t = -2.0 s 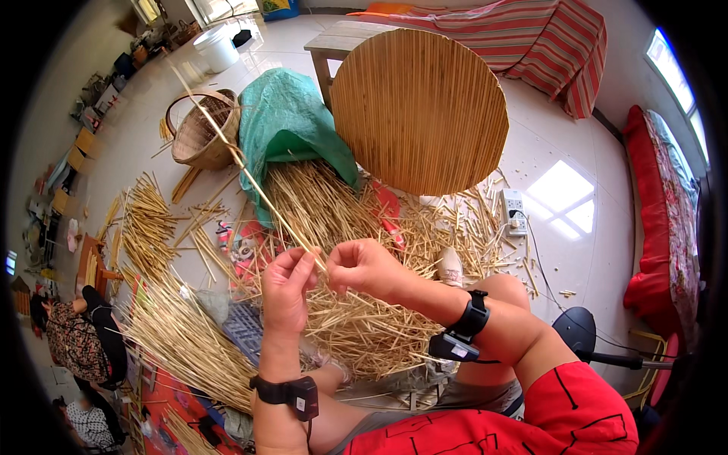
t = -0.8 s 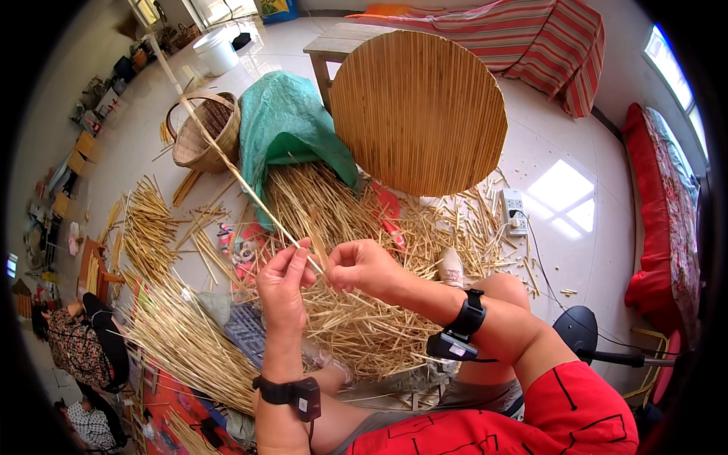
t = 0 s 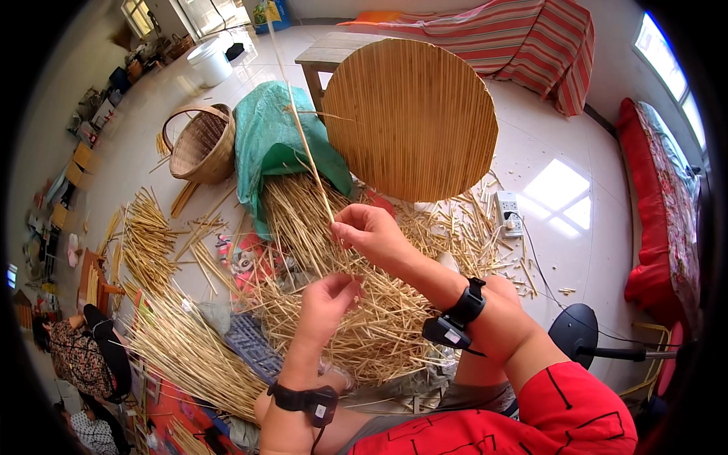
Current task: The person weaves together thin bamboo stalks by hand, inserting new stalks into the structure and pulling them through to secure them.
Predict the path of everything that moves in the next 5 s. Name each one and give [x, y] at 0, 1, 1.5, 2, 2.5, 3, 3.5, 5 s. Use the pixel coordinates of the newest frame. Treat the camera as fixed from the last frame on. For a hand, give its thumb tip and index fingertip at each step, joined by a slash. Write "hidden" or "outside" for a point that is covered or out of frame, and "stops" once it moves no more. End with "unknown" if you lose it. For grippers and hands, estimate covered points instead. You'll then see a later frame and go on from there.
long thin straw-colored stalk: [305, 146] [310, 149] [303, 148] [301, 149] [296, 149] [283, 145] [287, 145] [249, 169]
left hand: [355, 279]/[360, 278] [341, 272]/[344, 278] [339, 270]/[344, 277] [337, 273]/[350, 275] [335, 266]/[345, 281] [329, 270]/[348, 273] [330, 266]/[337, 270] [317, 264]/[319, 265]
right hand: [334, 227]/[333, 229] [335, 253]/[334, 252] [335, 253]/[334, 253] [331, 249]/[331, 251] [333, 258]/[332, 253] [330, 256]/[330, 253] stops

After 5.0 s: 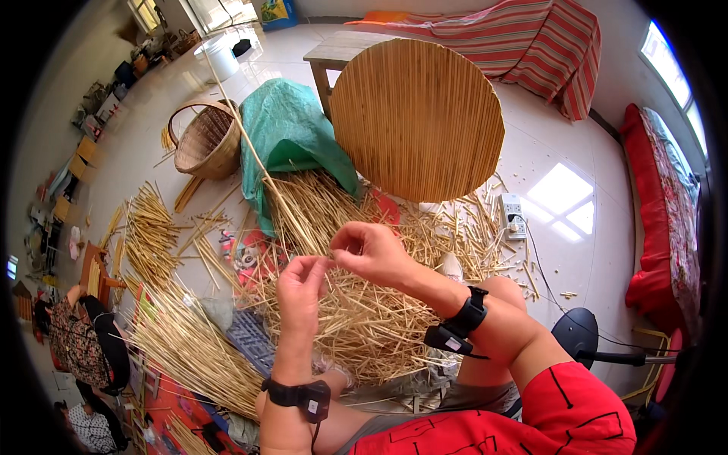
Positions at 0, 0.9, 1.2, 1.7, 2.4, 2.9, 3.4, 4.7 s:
long thin straw-colored stalk: [259, 163] [309, 152] [320, 153] [317, 149] [309, 152] [313, 150] [328, 147] [314, 148]
left hand: [325, 260]/[326, 261] [344, 265]/[347, 270] stops

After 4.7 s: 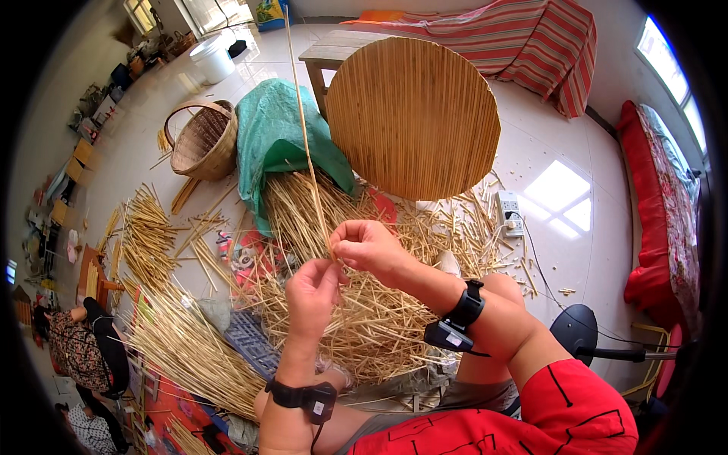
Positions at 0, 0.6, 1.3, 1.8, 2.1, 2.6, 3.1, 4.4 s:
long thin straw-colored stalk: [307, 148] [297, 147] [316, 149] [327, 148] [277, 156] [319, 172] [271, 187] [328, 185]
left hand: [337, 265]/[341, 269] [333, 263]/[338, 269] [336, 264]/[340, 265] [332, 263]/[336, 267] [325, 262]/[336, 263] [342, 269]/[347, 272] [306, 255]/[308, 246] [335, 264]/[334, 266]
right hand: [334, 247]/[333, 246] [334, 256]/[332, 250] [338, 248]/[337, 245] [336, 253]/[333, 253] [339, 252]/[337, 256] [334, 225]/[330, 230] [321, 290]/[328, 293] [335, 252]/[335, 254]

